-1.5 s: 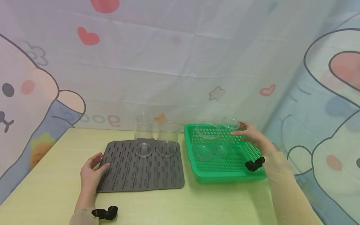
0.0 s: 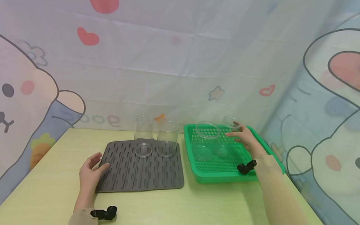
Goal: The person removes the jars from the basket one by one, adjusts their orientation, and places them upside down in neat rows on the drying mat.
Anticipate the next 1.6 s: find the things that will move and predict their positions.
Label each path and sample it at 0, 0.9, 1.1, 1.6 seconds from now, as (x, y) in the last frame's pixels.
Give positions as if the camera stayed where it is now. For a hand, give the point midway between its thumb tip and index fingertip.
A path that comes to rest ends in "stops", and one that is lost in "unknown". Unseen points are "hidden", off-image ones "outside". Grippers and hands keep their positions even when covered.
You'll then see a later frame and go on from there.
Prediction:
tall narrow clear plastic jar: (227, 136) (235, 124) (234, 119) (216, 115)
left hand: (107, 155) (111, 148) (115, 146) (125, 144)
right hand: (226, 126) (232, 113) (230, 110) (211, 109)

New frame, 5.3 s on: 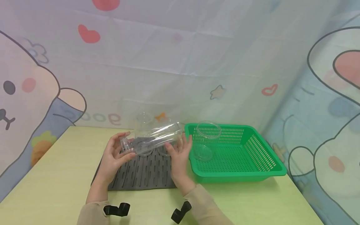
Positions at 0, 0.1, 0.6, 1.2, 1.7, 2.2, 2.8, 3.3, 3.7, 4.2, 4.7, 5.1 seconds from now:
tall narrow clear plastic jar: (152, 138) (152, 138) (154, 139) (153, 140) (152, 140) (150, 138) (144, 135) (133, 133) (120, 135) (118, 136) stops
left hand: (133, 141) (133, 141) (134, 142) (134, 143) (129, 143) (113, 143) (105, 148) (103, 150) stops
right hand: (178, 136) (175, 137) (159, 138) (159, 137) (157, 137) (156, 135) (147, 133) (133, 133) (125, 136) (122, 136) stops

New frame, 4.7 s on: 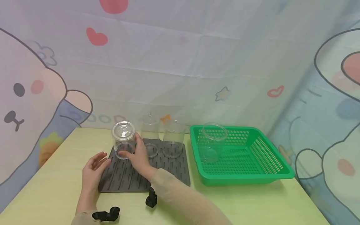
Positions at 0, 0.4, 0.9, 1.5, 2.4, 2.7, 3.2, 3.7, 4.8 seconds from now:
right hand: (127, 139) (127, 137) (129, 134) (129, 134) (132, 146) (135, 148) (160, 140) (201, 123) (221, 130)

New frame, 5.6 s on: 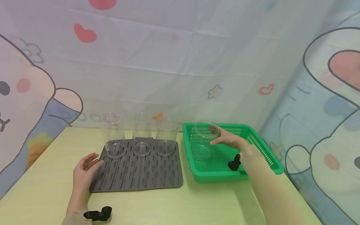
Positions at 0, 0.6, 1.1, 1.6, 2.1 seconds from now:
wide clear plastic jar: (204, 141) (204, 140) (208, 136) (212, 126) (211, 122)
left hand: (102, 153) (103, 154) (103, 154) (104, 148) (116, 141)
right hand: (206, 132) (206, 134) (210, 128) (212, 119) (207, 114)

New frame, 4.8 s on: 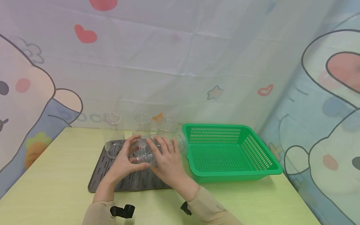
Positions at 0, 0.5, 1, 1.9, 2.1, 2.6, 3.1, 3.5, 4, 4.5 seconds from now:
wide clear plastic jar: (159, 149) (156, 148) (153, 139) (158, 143) (158, 143) (159, 144) (162, 147) (163, 149) (165, 155) (165, 159)
left hand: (146, 146) (140, 144) (135, 141) (141, 144) (141, 144) (141, 145) (132, 143) (124, 143) stops
right hand: (151, 151) (153, 149) (183, 131) (168, 139) (168, 140) (169, 139) (171, 141) (169, 145) (168, 147) (167, 150)

